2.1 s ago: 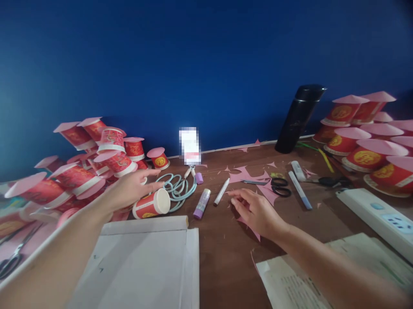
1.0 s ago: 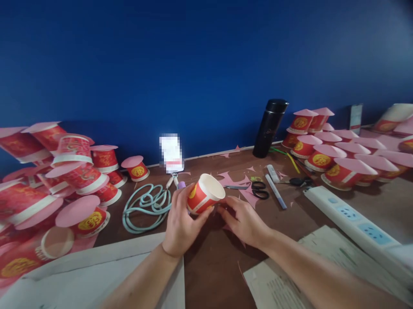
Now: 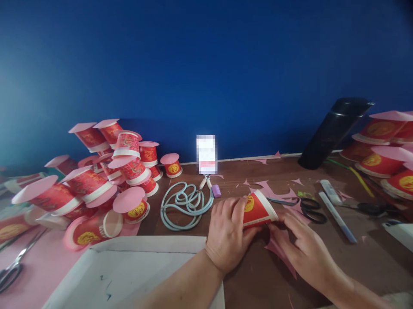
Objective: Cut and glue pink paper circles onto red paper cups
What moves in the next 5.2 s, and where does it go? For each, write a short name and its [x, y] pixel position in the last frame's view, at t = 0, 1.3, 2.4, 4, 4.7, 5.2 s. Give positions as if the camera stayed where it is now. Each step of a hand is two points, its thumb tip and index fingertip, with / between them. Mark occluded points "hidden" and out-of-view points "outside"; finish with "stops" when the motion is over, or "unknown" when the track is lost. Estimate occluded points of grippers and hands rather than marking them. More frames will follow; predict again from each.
red paper cup without pink circle: [258, 209] [289, 189] [310, 189] stops
red paper cup with pink circle: [172, 166] hidden [279, 195] [255, 188] [251, 187] [248, 185]
white marker with pale blue cap: [338, 217] [338, 217] [338, 217] hidden [304, 198] [290, 210]
right hand: [271, 224]/[265, 216] [275, 215]/[270, 198] [279, 220]/[272, 220] unknown

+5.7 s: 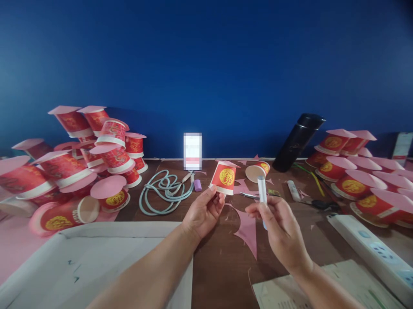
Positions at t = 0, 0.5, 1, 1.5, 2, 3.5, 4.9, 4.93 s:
red paper cup with pink circle: [225, 178] [230, 183] [236, 194] [240, 188] [232, 184] [233, 182] [203, 164] [205, 166]
white marker with pale blue cap: [263, 200] [272, 199] [252, 208] [259, 200] [272, 204] [254, 234] [200, 219] [203, 222]
left hand: [215, 188]/[215, 188] [212, 188]/[216, 189] [220, 196]/[220, 199] [225, 194]/[234, 198] [224, 197]/[227, 196] [230, 200]/[227, 205] [199, 180]/[195, 194] [200, 181]/[197, 195]
right hand: [260, 205]/[258, 203] [267, 203]/[261, 204] [247, 207]/[255, 221] [252, 203]/[253, 208] [269, 193]/[255, 201] [235, 232]/[226, 220] [259, 207]/[257, 197] [256, 206]/[252, 197]

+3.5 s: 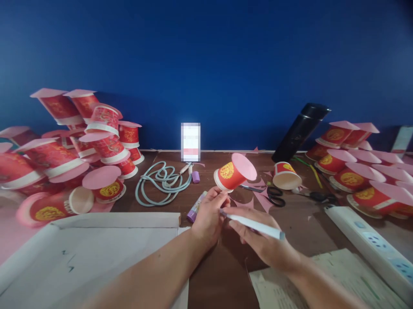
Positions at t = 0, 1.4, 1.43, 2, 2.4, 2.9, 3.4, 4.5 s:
red paper cup with pink circle: [233, 173] [202, 154] [204, 155] [217, 163] [217, 166] [218, 166] [220, 167] [237, 177]
white marker with pale blue cap: [253, 225] [196, 209] [200, 212] [215, 220] [225, 215] [234, 192] [226, 208] hidden
white pen with dark end: hidden [221, 195] [221, 195] [226, 205] [243, 199] [280, 186] [288, 193] [262, 191]
left hand: [229, 191]/[226, 196] [197, 171]/[193, 184] [199, 172]/[195, 186] [209, 177]/[205, 184] [213, 180]/[208, 186] [214, 180]/[213, 185] [216, 184]/[214, 183] [228, 191]/[230, 192]
right hand: [233, 223]/[225, 211] [259, 198]/[257, 188] [256, 197]/[252, 188] [234, 207]/[224, 201] [236, 209]/[231, 210] [273, 187]/[273, 176] [272, 195]/[272, 182] [257, 188]/[257, 180]

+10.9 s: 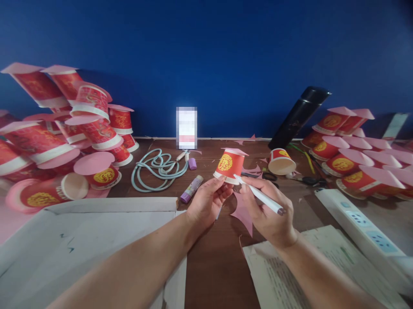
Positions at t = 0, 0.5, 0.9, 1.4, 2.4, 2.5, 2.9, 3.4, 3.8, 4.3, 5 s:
white pen with dark end: [260, 195] [261, 194] [261, 195] [262, 195] [264, 194] [264, 194] [271, 192] [257, 182] [262, 180] [263, 193] [257, 192]
left hand: [223, 176]/[226, 177] [223, 176]/[224, 177] [223, 176]/[224, 177] [220, 175]/[221, 177] [215, 174]/[218, 175] [215, 174]/[218, 175] [214, 173]/[217, 174] [216, 175]/[218, 176] [233, 182]/[236, 178] [222, 176]/[221, 178] [227, 179]/[226, 180]
right hand: [245, 189]/[244, 181] [246, 189]/[244, 181] [246, 188]/[245, 181] [247, 189]/[245, 181] [249, 187]/[248, 180] [249, 187]/[248, 180] [255, 182]/[251, 172] [241, 179]/[241, 178] [245, 176]/[242, 172] [248, 189]/[245, 178] [244, 188]/[239, 178]

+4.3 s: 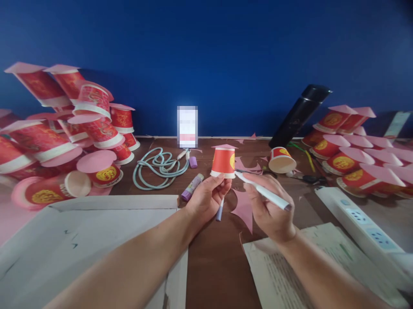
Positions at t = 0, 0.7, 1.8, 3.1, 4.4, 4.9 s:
red paper cup with pink circle: [224, 162] [226, 164] [227, 164] stops
left hand: [223, 174]/[222, 176] [227, 177]/[226, 178] [227, 176]/[226, 179] [234, 180]/[236, 185] [229, 178]/[230, 183] [229, 177]/[229, 181]
right hand: [248, 186]/[245, 175] [244, 186]/[239, 176] [242, 187]/[238, 182] [244, 186]/[239, 177] stops

